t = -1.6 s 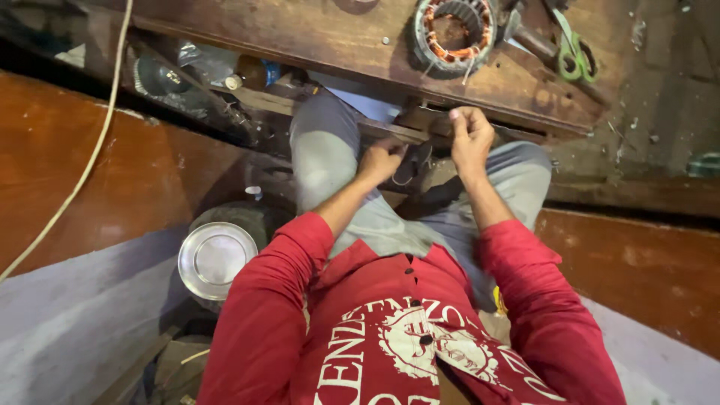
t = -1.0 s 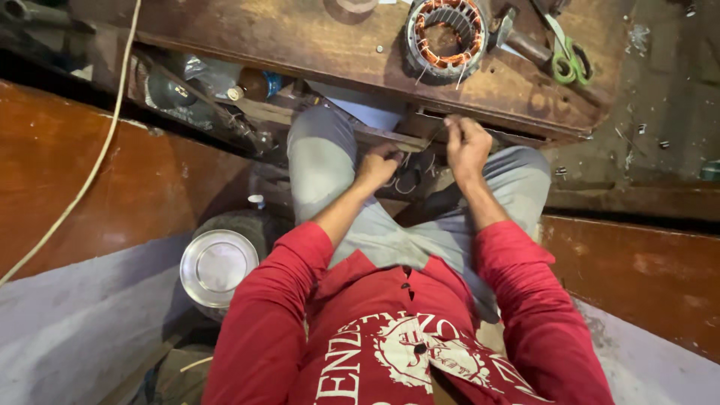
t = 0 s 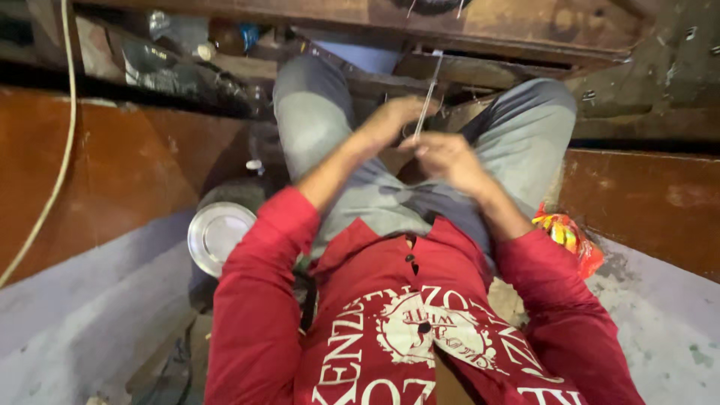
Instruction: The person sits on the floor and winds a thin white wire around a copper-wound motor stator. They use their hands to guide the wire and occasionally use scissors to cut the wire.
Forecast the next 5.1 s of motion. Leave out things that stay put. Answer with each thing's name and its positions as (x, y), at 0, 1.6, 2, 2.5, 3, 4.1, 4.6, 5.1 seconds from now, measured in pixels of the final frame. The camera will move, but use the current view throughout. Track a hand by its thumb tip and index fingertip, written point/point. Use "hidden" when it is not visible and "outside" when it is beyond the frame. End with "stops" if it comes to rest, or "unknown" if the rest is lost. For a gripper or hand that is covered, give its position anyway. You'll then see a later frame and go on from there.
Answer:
green-handled scissors: hidden hidden (452, 151) (403, 120) (427, 138) outside stops
thin white wire: (425, 107) (300, 89) (286, 97) (295, 120) (300, 119) (310, 122) (312, 112) (293, 107)
left hand: (415, 102)/(434, 106) (276, 104)/(258, 84) (394, 73)/(391, 72) (384, 108)/(380, 115) (418, 144)/(414, 137) (391, 54)/(382, 45) (397, 41)/(393, 37) (393, 29)/(398, 29)

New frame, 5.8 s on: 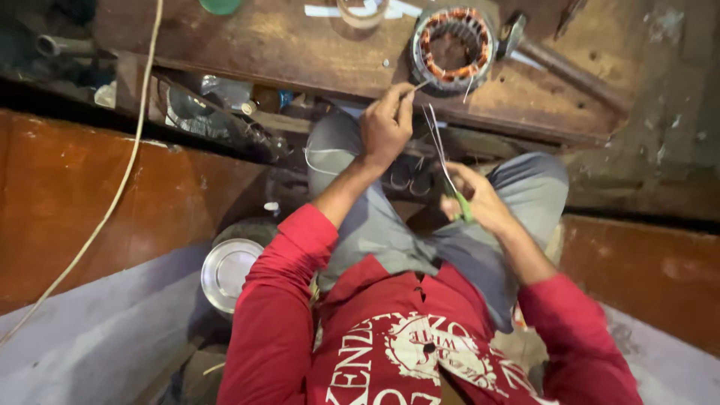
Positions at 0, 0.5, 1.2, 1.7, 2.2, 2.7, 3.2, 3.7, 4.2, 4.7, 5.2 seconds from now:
green-handled scissors: (448, 177) (433, 125) (435, 121) (544, 64) (589, 51) stops
left hand: (410, 95)/(409, 88) (413, 100)/(417, 88) (416, 103)/(417, 94) (398, 125)/(396, 112) (409, 157)/(408, 132) (396, 164)/(410, 150) (405, 170)/(416, 160) (410, 172)/(416, 163) (379, 92)/(375, 89) (376, 37)/(369, 27) (368, 37)/(363, 14)
right hand: (444, 205)/(439, 166) (427, 163)/(423, 110) (426, 170)/(430, 115) (522, 95)/(550, 57) (416, 162)/(416, 150) (429, 164)/(434, 163) (433, 176)/(439, 174) (440, 173)/(447, 174) (545, 144)/(557, 135) (470, 158)/(472, 155) (467, 157)/(468, 155)

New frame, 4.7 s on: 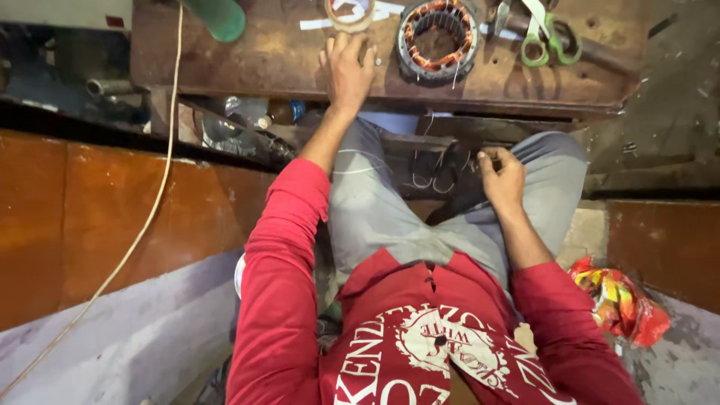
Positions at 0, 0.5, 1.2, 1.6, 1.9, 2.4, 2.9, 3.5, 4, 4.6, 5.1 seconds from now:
thin white wire: (354, 169) (354, 169) (354, 169) (329, 155) (330, 154) (336, 150) (347, 185) (447, 228) (459, 204) (473, 192) (457, 205)
left hand: (374, 49)/(366, 41) (365, 50)/(359, 31) (352, 56)/(348, 44) (389, 169)/(381, 158) (386, 157)/(382, 152) (411, 150)/(408, 147) (337, 144)/(336, 141) (433, 198)/(429, 192) (461, 207)/(452, 200) (444, 217)/(439, 209) (447, 211)/(443, 199)
right hand: (482, 154)/(485, 151) (479, 154)/(480, 151) (478, 155)/(478, 153) (475, 158)/(475, 157) (475, 159)/(475, 158) (422, 166)/(419, 154) (511, 181)/(506, 180) (512, 160)/(491, 170) (493, 152)/(492, 147) (540, 134)/(545, 125) (511, 133)/(512, 124)

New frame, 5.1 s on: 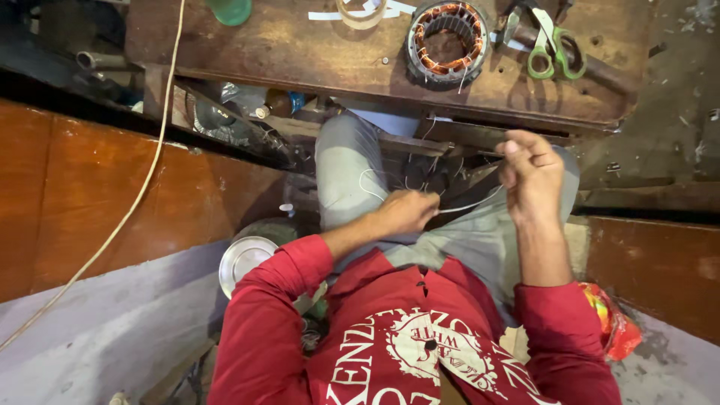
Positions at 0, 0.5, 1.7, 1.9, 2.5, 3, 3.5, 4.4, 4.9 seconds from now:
green-handled scissors: (550, 39) (550, 39) (517, 95) (491, 101) (484, 92) (516, 87) (490, 88) (484, 69) (530, 74)
thin white wire: (456, 209) (384, 192) (386, 185) (385, 185) (389, 184) (392, 182) (392, 182) (397, 179) (398, 176)
left hand: (438, 216)/(434, 203) (455, 176)/(462, 186) (444, 171)/(451, 182) (446, 171)/(452, 181) (450, 169)/(455, 179) (452, 168)/(457, 179) (453, 167)/(458, 177) (460, 165)/(465, 173) (462, 164)/(467, 174)
right hand: (511, 144)/(512, 135) (486, 133)/(495, 115) (526, 113)/(538, 59) (509, 122)/(491, 82) (518, 119)/(488, 78) (529, 94)/(509, 66) (524, 114)/(496, 75) (504, 104)/(517, 86) (546, 77)/(526, 59)

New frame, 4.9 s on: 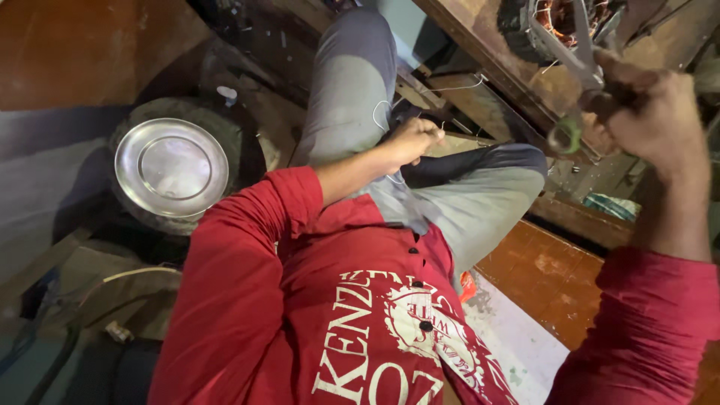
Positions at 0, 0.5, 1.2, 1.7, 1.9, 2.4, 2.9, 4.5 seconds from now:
green-handled scissors: (587, 74) (573, 73) (584, 76) (582, 84) (576, 64) (585, 61) (570, 59) hidden
right hand: (601, 86)/(593, 57) (584, 104)/(579, 59) (596, 93)/(589, 56) (587, 101)/(589, 57) (588, 95)/(583, 54) (593, 75)/(585, 31) (583, 96)/(582, 77) (563, 92)/(564, 79)

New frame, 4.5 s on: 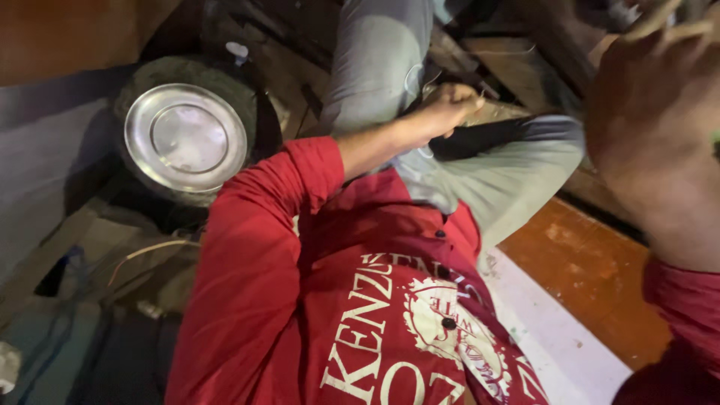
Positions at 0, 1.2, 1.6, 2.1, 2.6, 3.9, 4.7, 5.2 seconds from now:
green-handled scissors: hidden (712, 46) (672, 41) (659, 55) stops
thin white wire: (412, 85) (413, 88) (405, 103) (422, 96) (424, 158) (445, 174) (455, 177) (452, 175)
left hand: (482, 100)/(475, 116) (476, 101)/(472, 115) (485, 121)/(483, 121) (509, 115)/(513, 110) (528, 42)/(516, 30) (486, 28)/(487, 30) outside (549, 1)/outside
right hand: (641, 66)/(644, 50) (700, 26)/(708, 6) outside (500, 118)/(489, 108) (520, 110)/(513, 107) (524, 41)/(526, 22) (568, 14)/outside (567, 8)/(577, 0)

